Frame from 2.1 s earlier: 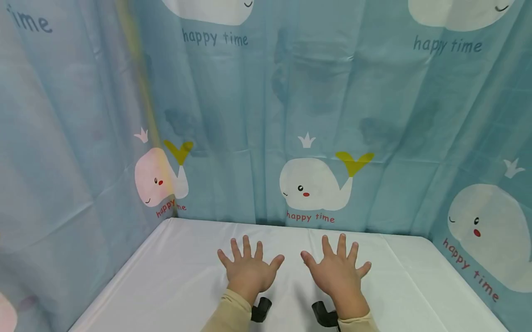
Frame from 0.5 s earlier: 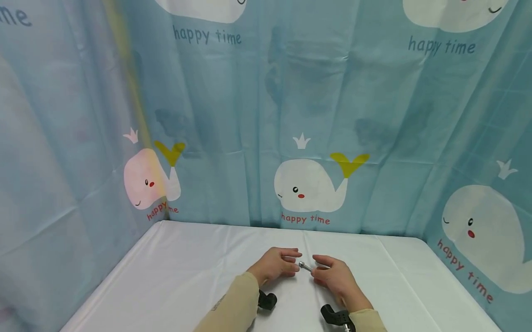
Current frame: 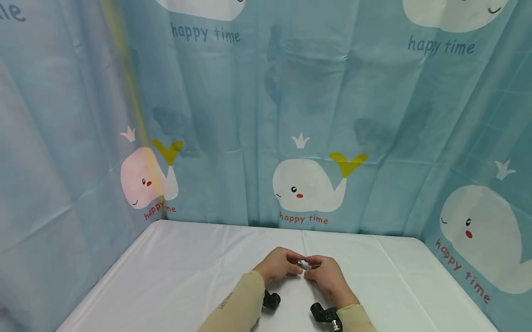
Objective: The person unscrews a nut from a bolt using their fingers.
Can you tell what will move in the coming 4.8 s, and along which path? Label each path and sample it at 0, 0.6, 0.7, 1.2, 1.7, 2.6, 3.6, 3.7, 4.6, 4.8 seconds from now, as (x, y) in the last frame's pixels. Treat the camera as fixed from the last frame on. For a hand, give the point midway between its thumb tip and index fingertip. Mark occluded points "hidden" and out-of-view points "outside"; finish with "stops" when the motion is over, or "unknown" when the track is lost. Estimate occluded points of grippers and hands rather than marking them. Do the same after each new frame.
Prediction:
silver metal bolt: (304, 266) (302, 272) (302, 272) (299, 271) (290, 264) (280, 261) (278, 262) stops
small silver nut: (301, 264) (301, 271) (301, 271) (297, 270) (288, 264) (278, 261) (280, 263) (281, 263) stops
left hand: (299, 268) (296, 275) (296, 276) (293, 272) (282, 266) (272, 264) (273, 265) (274, 265) (277, 270) (278, 270)
right hand: (301, 270) (301, 278) (301, 278) (298, 275) (288, 266) (280, 261) (277, 258) (276, 260) (276, 266) (276, 267)

